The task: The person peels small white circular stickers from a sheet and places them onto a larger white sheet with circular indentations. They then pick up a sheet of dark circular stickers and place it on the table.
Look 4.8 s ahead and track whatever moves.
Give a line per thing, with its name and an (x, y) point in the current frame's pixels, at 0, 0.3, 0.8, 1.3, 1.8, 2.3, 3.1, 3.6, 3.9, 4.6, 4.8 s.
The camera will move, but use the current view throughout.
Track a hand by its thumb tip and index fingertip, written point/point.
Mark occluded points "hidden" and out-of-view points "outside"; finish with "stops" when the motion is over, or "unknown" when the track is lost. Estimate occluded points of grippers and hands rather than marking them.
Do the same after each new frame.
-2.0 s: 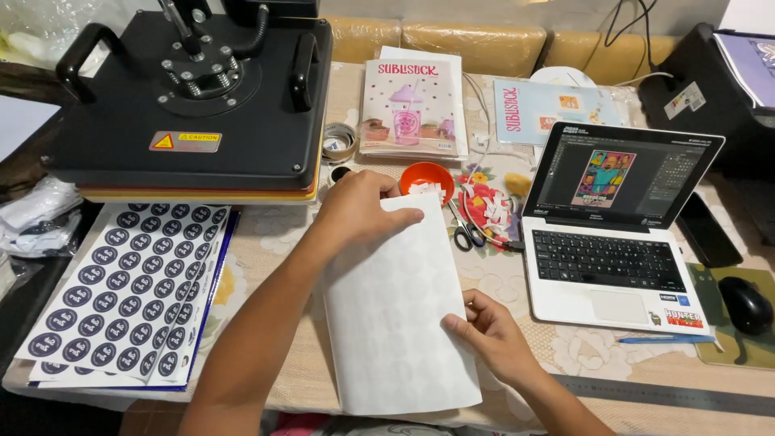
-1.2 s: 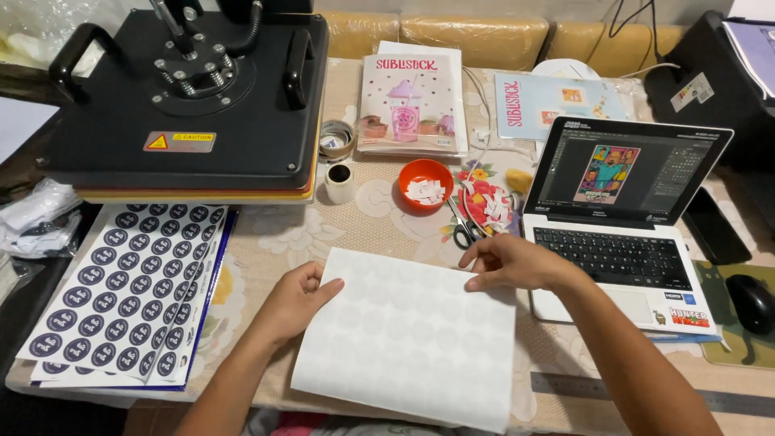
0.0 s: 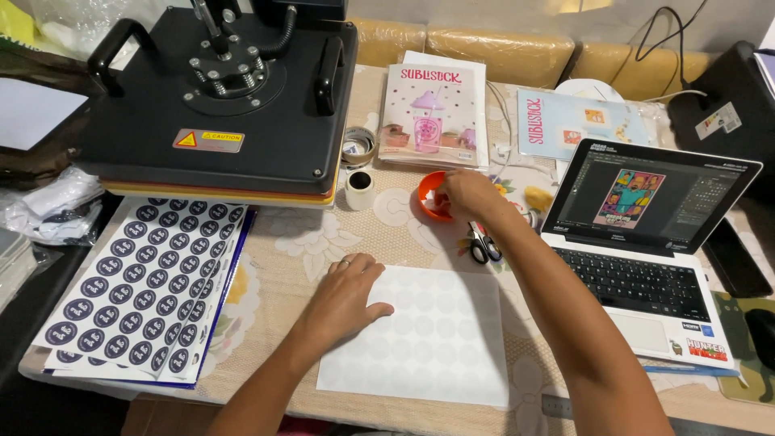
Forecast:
small white adhesive strip: hidden hidden hidden (447, 193) (449, 190) (447, 182) (445, 247) (451, 269) (458, 273) (462, 282) (462, 283)
left hand: (385, 312)/(380, 271) (393, 311)/(389, 270) (399, 306)/(397, 267) (407, 299)/(405, 262) (418, 292)/(416, 258) (429, 271)/(424, 246) (443, 254)/(446, 243) (446, 272)/(452, 274) (452, 272)/(459, 277) (455, 289)/(465, 280) (454, 287)/(464, 285)
right hand: (451, 209)/(444, 201) (448, 205)/(445, 199) (453, 196)/(446, 181) (449, 189)/(452, 185) (457, 188)/(461, 182) (458, 190)/(458, 185) (448, 253)/(455, 227) (454, 279)/(450, 264) (464, 277)/(462, 272) (472, 285)/(460, 293) (473, 286)/(462, 295)

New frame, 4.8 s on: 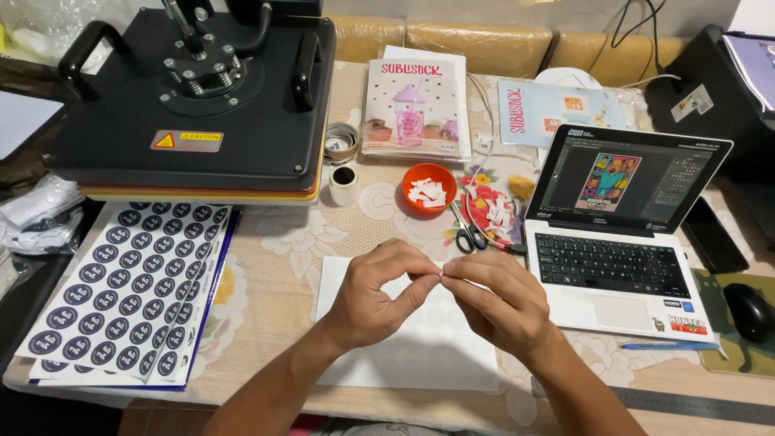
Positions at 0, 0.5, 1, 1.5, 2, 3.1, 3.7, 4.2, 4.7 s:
small white adhesive strip: (441, 272) (444, 278) (540, 274) (469, 350) (475, 327) (492, 299) (492, 302) (460, 340) (438, 338)
left hand: (433, 277)/(443, 274) (445, 291)/(443, 283) (422, 246)/(420, 250) (474, 209)/(476, 215) (392, 288)/(389, 260) (395, 303)/(393, 261) (395, 300)/(401, 262) (330, 263)/(314, 244) (327, 259)/(313, 254)
right hand: (451, 275)/(441, 284) (455, 289)/(458, 279) (564, 276)/(579, 265) (475, 354)/(469, 345) (477, 332)/(478, 316) (507, 296)/(509, 289) (503, 300)/(505, 294) (471, 336)/(466, 328) (448, 328)/(444, 326)

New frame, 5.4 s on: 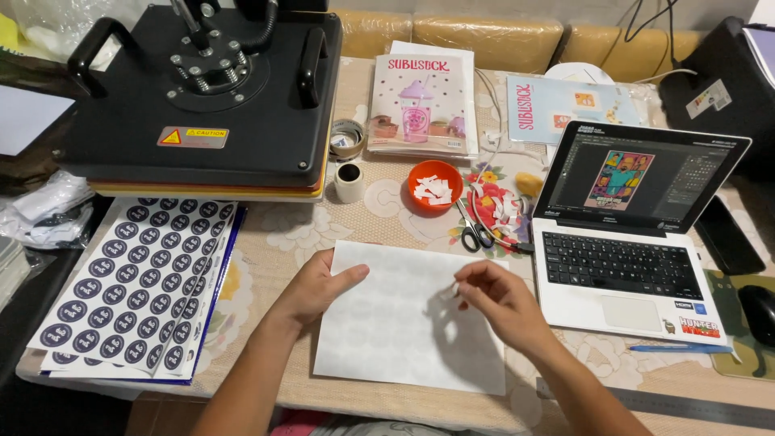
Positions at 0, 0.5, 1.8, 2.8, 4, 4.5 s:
white sheet with faint circles: (412, 315) (429, 289) (433, 290) (434, 293) (438, 296) (421, 304)
small white adhesive strip: (454, 289) (411, 213) (408, 227) (406, 237) hidden hidden
left hand: (372, 267)/(372, 269) (391, 241)/(390, 241) (390, 239)/(391, 246) (389, 246)/(391, 256) (394, 255)/(390, 272) (346, 259)/(349, 250)
right hand: (461, 289)/(456, 278) (419, 209)/(416, 204) (411, 223)/(402, 195) (408, 244)/(405, 231) (413, 260)/(402, 228) (494, 266)/(486, 242)

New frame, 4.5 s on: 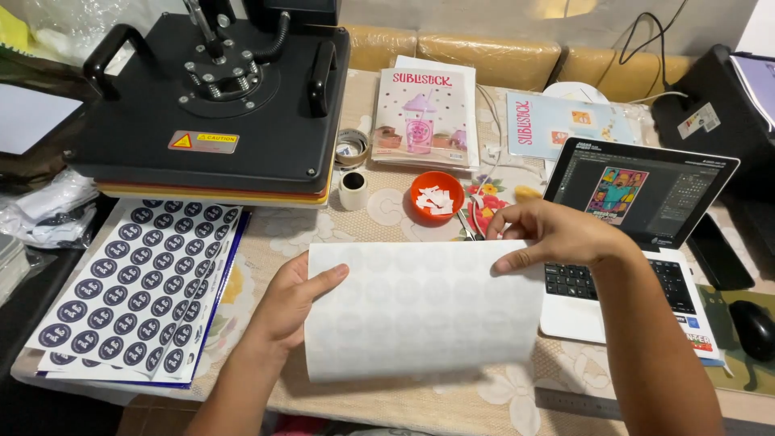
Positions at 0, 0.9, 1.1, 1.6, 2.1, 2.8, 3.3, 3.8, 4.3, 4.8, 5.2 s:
white sheet with faint circles: (424, 309) (401, 325) stops
small white adhesive strip: hidden hidden hidden (442, 198) (443, 196) (444, 256) (455, 265) (468, 268) (485, 283) (516, 329) (487, 345)
left hand: (352, 264)/(354, 255) (367, 297)/(354, 259) (368, 304)/(357, 266) (371, 299)/(362, 264) (399, 259)/(394, 236) (441, 262)/(447, 267) (450, 265)/(455, 271) (466, 275)/(471, 282) (478, 282)/(478, 290) (502, 220)/(506, 224) (443, 252)/(434, 253)
right hand: (496, 273)/(487, 250) (448, 205)/(447, 203) (445, 199)/(446, 199) (457, 200)/(452, 194) (449, 196)/(449, 181) (454, 255)/(451, 248) (453, 279)/(460, 259) (465, 285)/(468, 270) (497, 284)/(492, 277) (526, 332)/(523, 328) (493, 351)/(479, 339)

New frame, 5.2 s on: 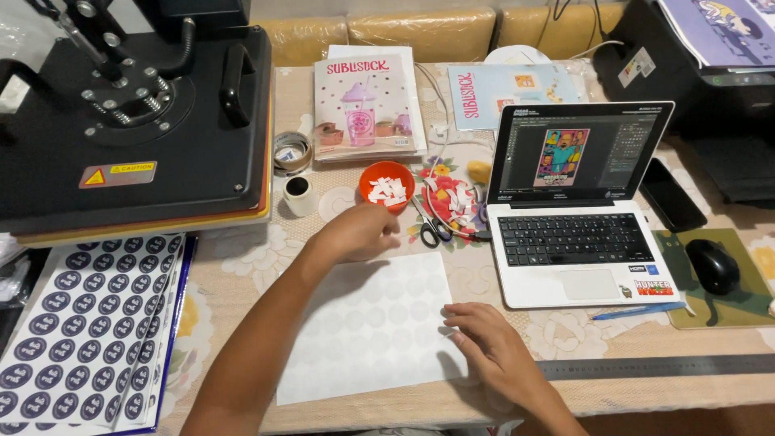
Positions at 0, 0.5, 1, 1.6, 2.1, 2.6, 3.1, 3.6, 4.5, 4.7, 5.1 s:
small white adhesive strip: (449, 331) (439, 330) (434, 329) (448, 297) (442, 277) (429, 242) (409, 252) (403, 254) (410, 266) stops
left hand: (398, 243)/(389, 245) (376, 303)/(365, 261) (376, 303)/(369, 259) (376, 303)/(371, 259) (383, 287)/(381, 267) (391, 278)/(395, 264) (391, 283)/(397, 265) (394, 271)/(396, 268) stops
right hand: (455, 335)/(442, 326) (440, 336)/(433, 331) (441, 331)/(433, 329) (469, 283)/(450, 289) (449, 270)/(435, 269) (440, 247)/(430, 229) (416, 243)/(398, 232) (417, 259)/(399, 244) (412, 256)/(398, 246) (413, 264)/(396, 248) (419, 275)/(396, 249)

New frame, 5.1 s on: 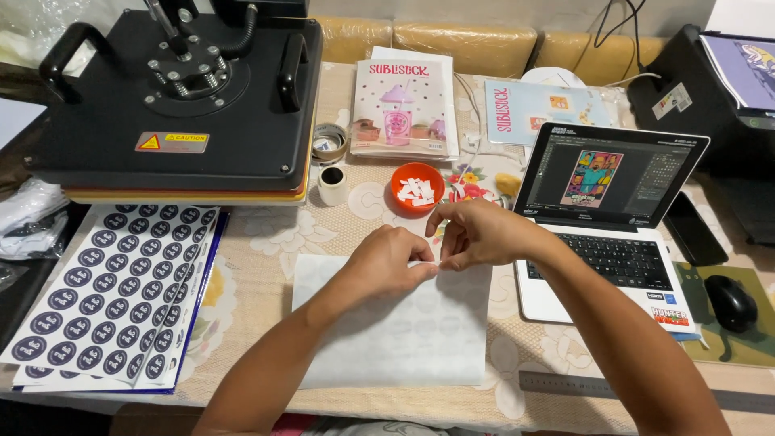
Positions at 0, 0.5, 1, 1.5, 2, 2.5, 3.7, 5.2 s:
white sheet with faint circles: (392, 321) (394, 320) (398, 317) (401, 317) (396, 283) (386, 270) (397, 323) (395, 324)
left hand: (429, 270)/(429, 268) (435, 273)/(430, 267) (373, 279)/(384, 261) (362, 282)/(371, 260) (352, 268)/(356, 249) (315, 272)/(318, 254) (361, 261)/(340, 236) (360, 267)/(350, 233)
right hand: (449, 272)/(428, 246) (444, 282)/(427, 255) (452, 270)/(441, 250) (455, 272)/(444, 250) (465, 264)/(450, 226) (488, 245)/(485, 230) (429, 283)/(456, 239) (411, 191)/(406, 183)

